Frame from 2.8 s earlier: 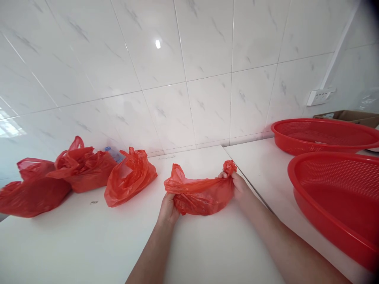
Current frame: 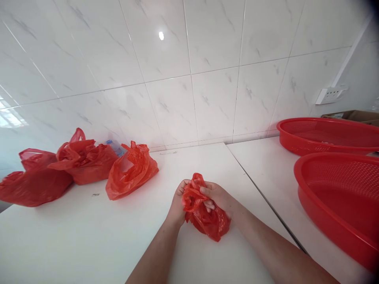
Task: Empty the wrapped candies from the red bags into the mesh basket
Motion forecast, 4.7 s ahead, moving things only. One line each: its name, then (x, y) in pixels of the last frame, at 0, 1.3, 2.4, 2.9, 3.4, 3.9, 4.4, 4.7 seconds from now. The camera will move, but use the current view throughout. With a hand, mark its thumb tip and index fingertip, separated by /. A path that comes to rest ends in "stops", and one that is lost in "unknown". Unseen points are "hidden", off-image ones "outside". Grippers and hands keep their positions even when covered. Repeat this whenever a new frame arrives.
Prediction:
red plastic bag: (206, 211) (210, 214) (212, 207) (213, 186) (211, 187) (205, 193) (163, 185) (135, 196)
left hand: (197, 190)/(195, 186) (197, 187)/(197, 194) (198, 193)/(199, 195) (184, 186)/(184, 189) (192, 189)/(187, 176) (195, 198)/(201, 188) (161, 182)/(162, 179) (128, 185)/(141, 186)
right hand: (200, 188)/(195, 191) (205, 193)/(204, 189) (215, 178)/(216, 175) (233, 171)/(237, 168) (227, 170)/(229, 168) (220, 176)/(217, 173) (207, 190)/(206, 189) (206, 192)/(204, 191)

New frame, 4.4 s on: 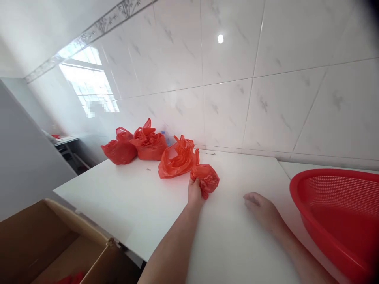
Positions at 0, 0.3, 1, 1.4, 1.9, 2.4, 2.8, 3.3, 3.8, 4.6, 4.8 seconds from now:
red plastic bag: (205, 179) (183, 179) (144, 191) (146, 201) stops
crumpled orange-red plastic bag: (178, 159) (178, 159) (178, 159) (174, 160) (196, 162) (242, 173) (242, 180) (229, 175) (209, 166) (200, 162) (200, 162)
thin orange-red plastic bag: hidden hidden hidden hidden hidden hidden hidden hidden (251, 184) (242, 170) (242, 173)
left hand: (202, 176)/(202, 174) (177, 169)/(185, 173) (157, 174)/(163, 172) (171, 167)/(156, 170) (195, 176)/(185, 164) (223, 193)/(225, 174) (221, 187)/(208, 167) (228, 196)/(226, 173) (201, 176)/(202, 175) (224, 192)/(224, 178) (217, 188)/(215, 177)
right hand: (247, 201)/(245, 199) (245, 202)/(242, 201) (245, 202)/(242, 201) (245, 202)/(242, 201) (240, 200)/(236, 195) (245, 196)/(238, 182) (248, 196)/(247, 194) (237, 204)/(241, 208) (282, 189)/(279, 187) (259, 192)/(257, 193) (265, 187)/(261, 190)

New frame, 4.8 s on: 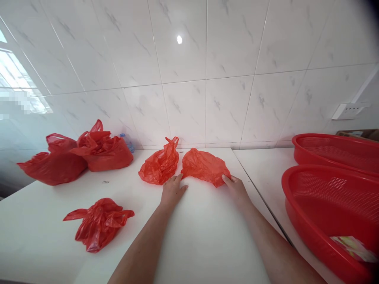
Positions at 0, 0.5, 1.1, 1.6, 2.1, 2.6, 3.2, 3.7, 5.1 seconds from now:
thin orange-red plastic bag: (205, 166) (209, 175) (205, 171) (221, 170) (204, 174) (197, 177) (199, 186) (206, 188) (209, 190)
left hand: (185, 185)/(183, 175) (177, 179)/(176, 185) (194, 183)/(188, 194) (184, 177)/(186, 180) (196, 186)/(202, 184) (180, 179)/(175, 190) (186, 177)/(167, 162) (190, 180)/(190, 185) (212, 198)/(221, 199)
right hand: (222, 175)/(220, 178) (239, 169)/(231, 172) (213, 181)/(212, 176) (227, 186)/(224, 172) (207, 194)/(201, 193) (236, 179)/(229, 168) (228, 186)/(221, 183) (225, 178)/(219, 171) (211, 195)/(213, 195)

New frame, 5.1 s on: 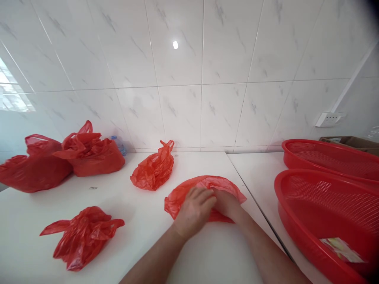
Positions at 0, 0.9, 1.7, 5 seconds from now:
bunch of pale wrapped candies: (342, 250) (342, 250) (342, 250) (323, 198)
left hand: (208, 204)/(217, 205) (196, 194)/(193, 182) (178, 182)/(172, 177) (178, 186)/(179, 186)
right hand: (207, 201)/(208, 200) (225, 180)/(219, 178) (202, 208)/(200, 193) (309, 205)/(314, 199)

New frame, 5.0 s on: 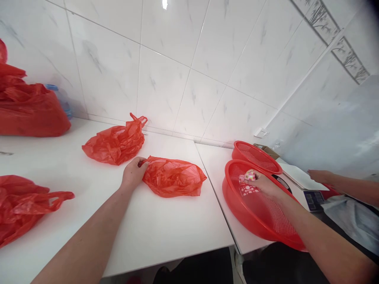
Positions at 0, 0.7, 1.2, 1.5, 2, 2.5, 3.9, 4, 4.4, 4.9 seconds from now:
thin orange-red plastic bag: (174, 177) (172, 177) (171, 178) (172, 176) (175, 179) (171, 179) (172, 165) stops
red polka-dot candy packet: (248, 189) (170, 203) (163, 213) (163, 213) (162, 209) (171, 184) hidden hidden (171, 179) (172, 179)
bunch of pale wrapped candies: (249, 177) (186, 161) (168, 173) (166, 174) (166, 174) (166, 174) (160, 163) (160, 164) (160, 168) (160, 168)
left hand: (148, 163)/(148, 163) (147, 163)/(148, 163) (146, 163)/(148, 163) (146, 164)/(148, 163) (146, 164)/(148, 163) (146, 164)/(148, 163) (131, 153)/(136, 159) (132, 153)/(137, 159) (137, 153)/(144, 154) (137, 153)/(141, 153)
right hand: (242, 180)/(245, 177) (182, 167)/(184, 161) (175, 176)/(176, 165) (170, 184)/(168, 177) (173, 223)/(154, 223) (186, 174)/(189, 162) (211, 146)/(212, 140) (208, 150)/(211, 142) (200, 155)/(194, 147) (191, 162)/(208, 150)

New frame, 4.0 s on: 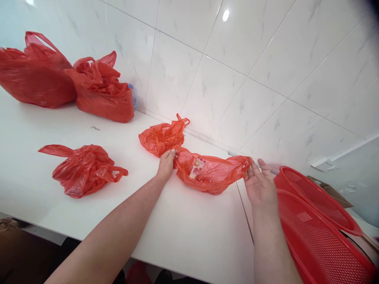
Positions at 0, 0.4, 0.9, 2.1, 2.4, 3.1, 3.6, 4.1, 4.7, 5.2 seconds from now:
thin orange-red plastic bag: (210, 173) (212, 172) (210, 172) (205, 183) (211, 186) (220, 191) (219, 191) (218, 190) (218, 189) (209, 174)
left hand: (175, 150)/(177, 156) (179, 151)/(184, 153) (179, 151)/(182, 151) (179, 149)/(179, 153) (197, 168)/(196, 169) (208, 189)/(207, 179) (203, 179)/(203, 181) (202, 178)/(202, 179) (201, 177)/(201, 178) (184, 160)/(183, 163)
right hand: (256, 169)/(260, 161) (247, 173)/(236, 160) (233, 176)/(255, 169) (201, 173)/(193, 172) (201, 179)/(209, 162) (211, 173)/(205, 180) (216, 175)/(207, 186) (212, 184)/(216, 186) (218, 176)/(214, 182) (241, 181)/(240, 179)

